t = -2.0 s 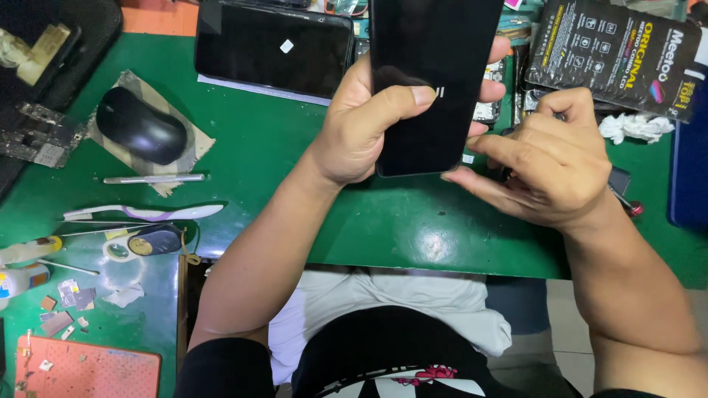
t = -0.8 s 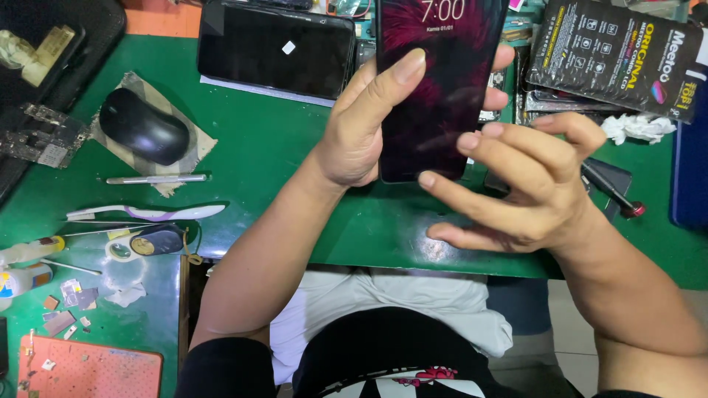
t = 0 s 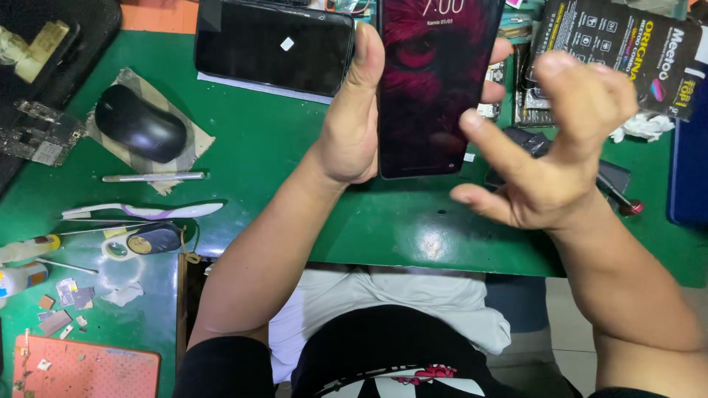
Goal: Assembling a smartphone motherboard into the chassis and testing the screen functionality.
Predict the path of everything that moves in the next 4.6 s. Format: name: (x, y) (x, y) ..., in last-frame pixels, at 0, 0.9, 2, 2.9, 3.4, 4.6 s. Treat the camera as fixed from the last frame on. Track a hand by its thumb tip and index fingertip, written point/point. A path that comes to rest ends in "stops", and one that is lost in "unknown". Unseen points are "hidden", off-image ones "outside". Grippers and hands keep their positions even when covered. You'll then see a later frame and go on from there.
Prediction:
black smartphone: (433, 80) (421, 76) (417, 74) (419, 75) stops
left hand: (366, 34)/(480, 34) (336, 28)/(474, 16) (329, 27)/(471, 17) (334, 27)/(477, 23) (335, 26)/(476, 21) (343, 30)/(473, 21)
right hand: (466, 201)/(469, 119) (499, 174)/(537, 81) (492, 186)/(503, 103) (491, 188)/(486, 136) (492, 183)/(488, 134) (441, 174)/(493, 86)

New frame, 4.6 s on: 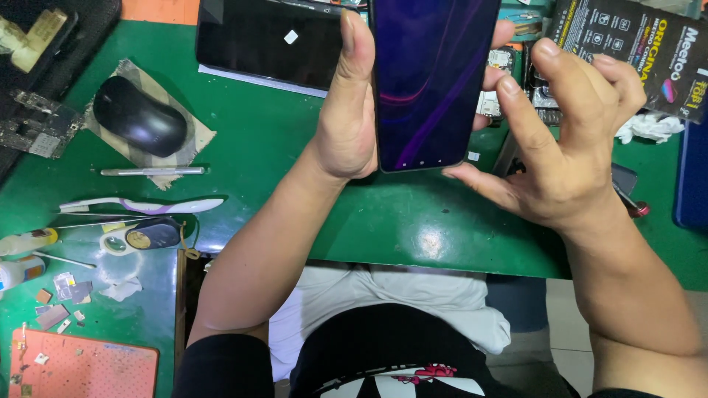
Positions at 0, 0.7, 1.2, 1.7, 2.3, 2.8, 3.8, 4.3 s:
black smartphone: (429, 73) (425, 69) (427, 71) (428, 72) (444, 83) (443, 83) (439, 78) (434, 75)
left hand: (350, 22)/(483, 16) (337, 24)/(478, 10) (338, 27)/(481, 14) (340, 21)/(484, 15) (374, 32)/(498, 35) (375, 33)/(498, 42) (368, 31)/(492, 32) (359, 28)/(488, 26)
right hand: (446, 174)/(502, 84) (447, 166)/(482, 116) (446, 171)/(488, 120) (446, 176)/(487, 119) (468, 193)/(518, 87) (460, 198)/(477, 111) (444, 189)/(519, 78) (440, 174)/(520, 73)

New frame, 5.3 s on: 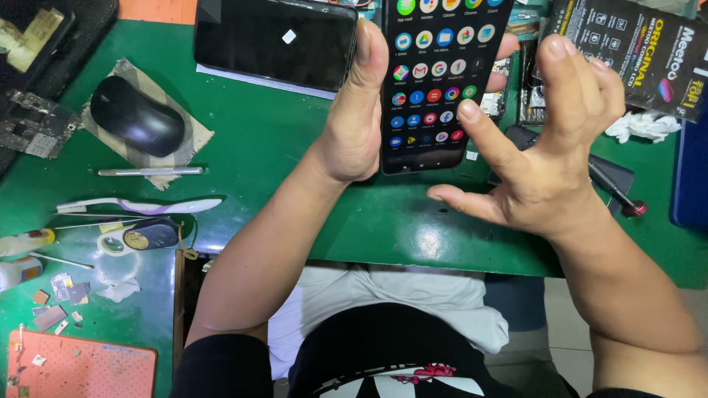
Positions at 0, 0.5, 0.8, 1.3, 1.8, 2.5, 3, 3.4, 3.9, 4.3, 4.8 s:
black smartphone: (437, 78) (435, 76) (434, 76) (433, 76) (426, 73) (424, 71) (427, 70) (438, 81) (427, 74) stops
left hand: (370, 27)/(476, 23) (363, 32)/(488, 28) (362, 32)/(488, 29) (359, 26)/(487, 26) (344, 19)/(487, 23) (346, 18)/(469, 8) (342, 21)/(481, 20) (359, 28)/(490, 36) (345, 20)/(481, 18) (343, 20)/(479, 15) (350, 23)/(483, 20)
right hand: (435, 197)/(460, 107) (464, 205)/(513, 110) (469, 205)/(517, 108) (464, 207)/(488, 117) (440, 217)/(433, 169) (432, 223)/(420, 176) (423, 228)/(411, 168) (440, 215)/(438, 150) (465, 204)/(459, 167) (454, 205)/(444, 166) (442, 208)/(440, 141)

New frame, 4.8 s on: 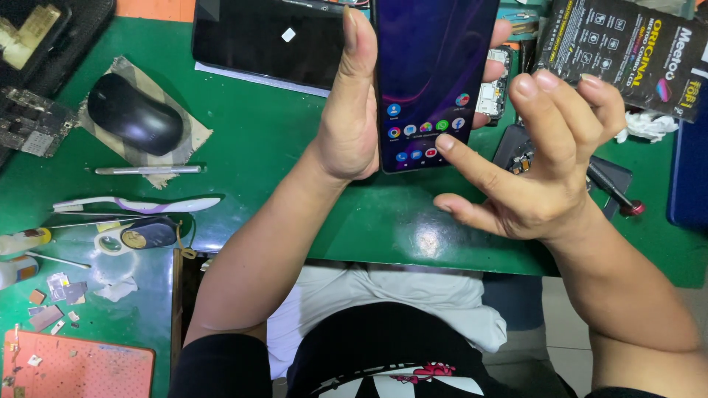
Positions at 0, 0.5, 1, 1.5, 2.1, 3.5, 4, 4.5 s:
left hand: (351, 20)/(484, 19) (366, 33)/(490, 31) (342, 19)/(483, 18) (342, 18)/(485, 17) (342, 18)/(485, 18) (340, 24)/(484, 22) (338, 24)/(484, 22) (343, 33)/(488, 25)
right hand: (442, 206)/(440, 140) (431, 219)/(434, 145) (438, 174)/(501, 86) (438, 175)/(501, 86) (438, 176)/(499, 87) (438, 177)/(488, 86) (453, 196)/(457, 158) (490, 151)/(499, 149)

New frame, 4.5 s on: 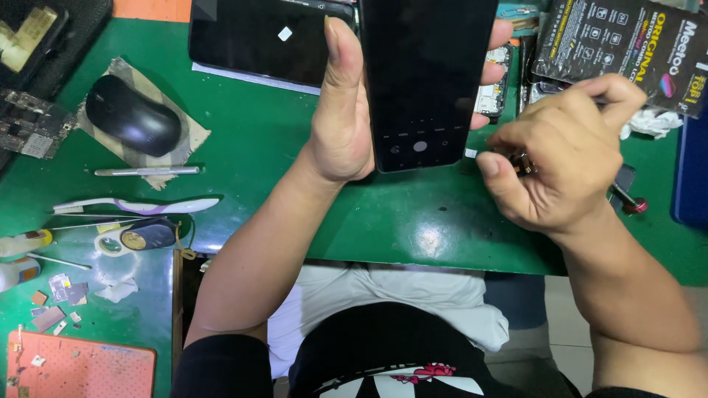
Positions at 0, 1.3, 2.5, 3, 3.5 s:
left hand: (332, 32)/(482, 22) (349, 48)/(491, 42) (355, 49)/(475, 46) (353, 52)/(491, 42) (356, 50)/(478, 56)
right hand: (486, 150)/(496, 148) (465, 148)/(484, 156) (467, 147)/(486, 157) (476, 144)/(488, 159) (468, 146)/(487, 157)

